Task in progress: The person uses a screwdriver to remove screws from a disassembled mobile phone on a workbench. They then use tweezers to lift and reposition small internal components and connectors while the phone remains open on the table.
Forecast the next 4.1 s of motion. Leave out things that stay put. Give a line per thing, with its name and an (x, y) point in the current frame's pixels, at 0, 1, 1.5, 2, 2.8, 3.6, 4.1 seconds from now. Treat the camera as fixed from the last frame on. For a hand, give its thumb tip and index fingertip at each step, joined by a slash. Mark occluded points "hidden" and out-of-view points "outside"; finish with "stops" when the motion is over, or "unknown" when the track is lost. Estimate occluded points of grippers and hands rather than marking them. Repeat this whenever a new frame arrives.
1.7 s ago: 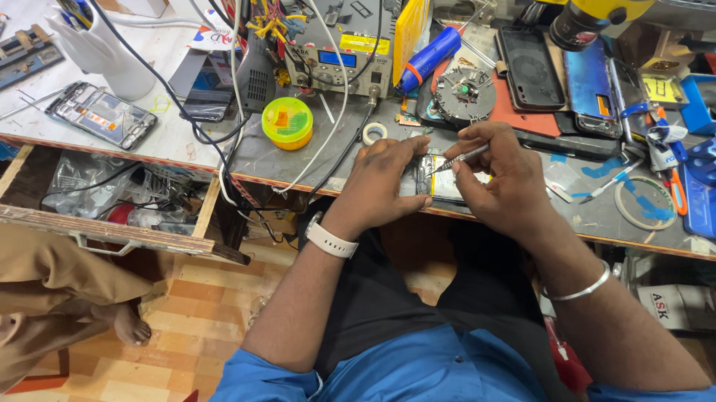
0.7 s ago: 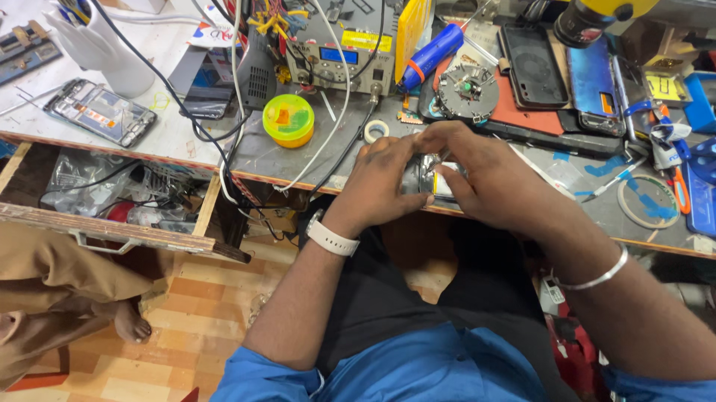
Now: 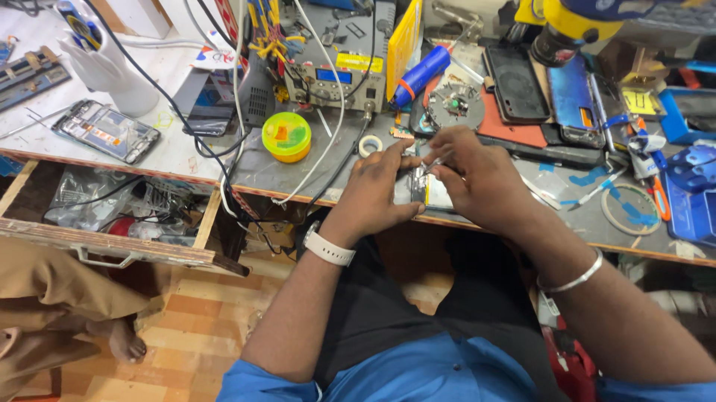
silver precision screwdriver: (437, 162) (426, 154) (425, 153) (426, 158) (492, 127) (482, 126) (483, 127)
left hand: (420, 210)/(409, 139) (418, 210)/(405, 138) (419, 210)/(404, 131) (418, 212)/(404, 137) (416, 213)/(417, 176) stops
right hand: (437, 171)/(438, 142) (414, 166)/(427, 145) (418, 164)/(429, 137) (422, 170)/(427, 140) (487, 130)/(503, 115) (475, 130)/(487, 118) (477, 131)/(491, 119)

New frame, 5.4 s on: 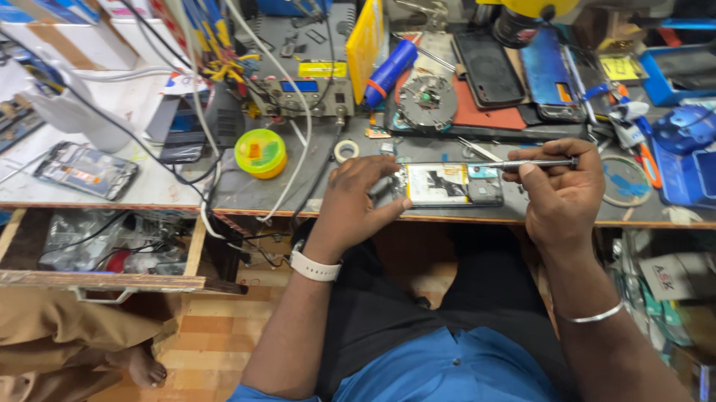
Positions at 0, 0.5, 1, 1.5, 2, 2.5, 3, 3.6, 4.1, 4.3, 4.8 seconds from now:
silver precision screwdriver: (530, 163) (543, 179) (554, 180) stops
left hand: (406, 204)/(392, 171) (479, 204)/(474, 158) (479, 208)/(485, 169) stops
right hand: (527, 164)/(549, 145) (542, 181)/(568, 162) (553, 180)/(580, 164) (550, 180)/(578, 164) (555, 181)/(582, 164) (550, 181)/(577, 164) stops

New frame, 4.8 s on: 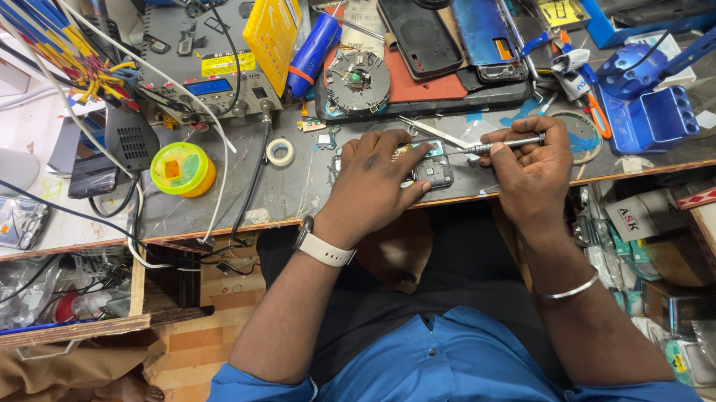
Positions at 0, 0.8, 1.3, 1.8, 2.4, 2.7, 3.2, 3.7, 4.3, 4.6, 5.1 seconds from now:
silver precision screwdriver: (497, 145) (500, 148) (493, 143) (463, 131) (464, 130) (486, 107) (452, 92) (466, 102) (473, 114) stops
left hand: (428, 188)/(429, 146) (426, 188)/(433, 146) (427, 190)/(435, 146) (429, 188)/(434, 145) (427, 189)/(434, 149) (429, 187)/(434, 148) (342, 109)/(335, 93) (360, 117)/(353, 96) (371, 123)/(374, 103) (363, 120)/(353, 100) (367, 113)/(356, 96)
right hand: (497, 144)/(518, 125) (499, 147)/(522, 128) (491, 142)/(511, 122) (443, 140)/(462, 115) (455, 141)/(466, 110) (476, 114)/(500, 87) (449, 99)/(475, 80) (463, 106)/(490, 88) (470, 116)/(497, 94) stops

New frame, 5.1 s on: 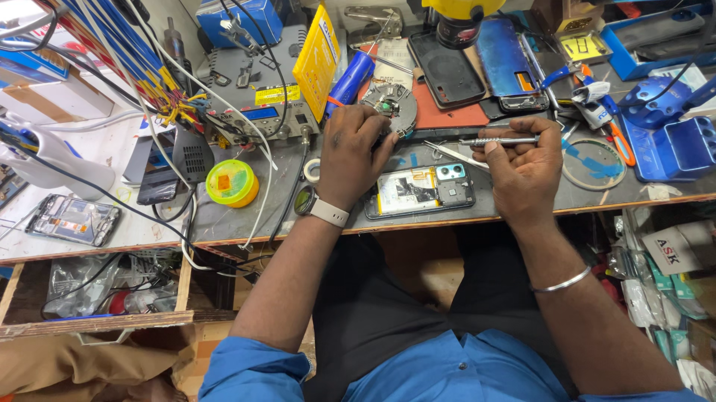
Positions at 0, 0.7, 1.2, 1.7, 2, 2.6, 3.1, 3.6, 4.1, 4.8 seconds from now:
silver precision screwdriver: (493, 141) (494, 141) (494, 142) (494, 142) (494, 141) (492, 141) (491, 140) (494, 140) (453, 153) (459, 150)
left hand: (395, 138)/(385, 124) (389, 139)/(386, 132) (374, 132)/(376, 121) (360, 120)/(347, 82) (364, 70)/(357, 75) (365, 59)/(357, 74) (377, 95)/(376, 93) (390, 140)/(391, 138) (404, 163)/(394, 160) (415, 172)/(399, 150)
right hand: (491, 143)/(515, 122) (491, 143)/(514, 124) (491, 142)/(517, 122) (491, 141)/(516, 123) (490, 140)/(514, 122) (490, 140)/(511, 122) (490, 141)/(511, 122) (492, 140)/(515, 122) (448, 162)/(470, 135) (455, 156)/(477, 128)

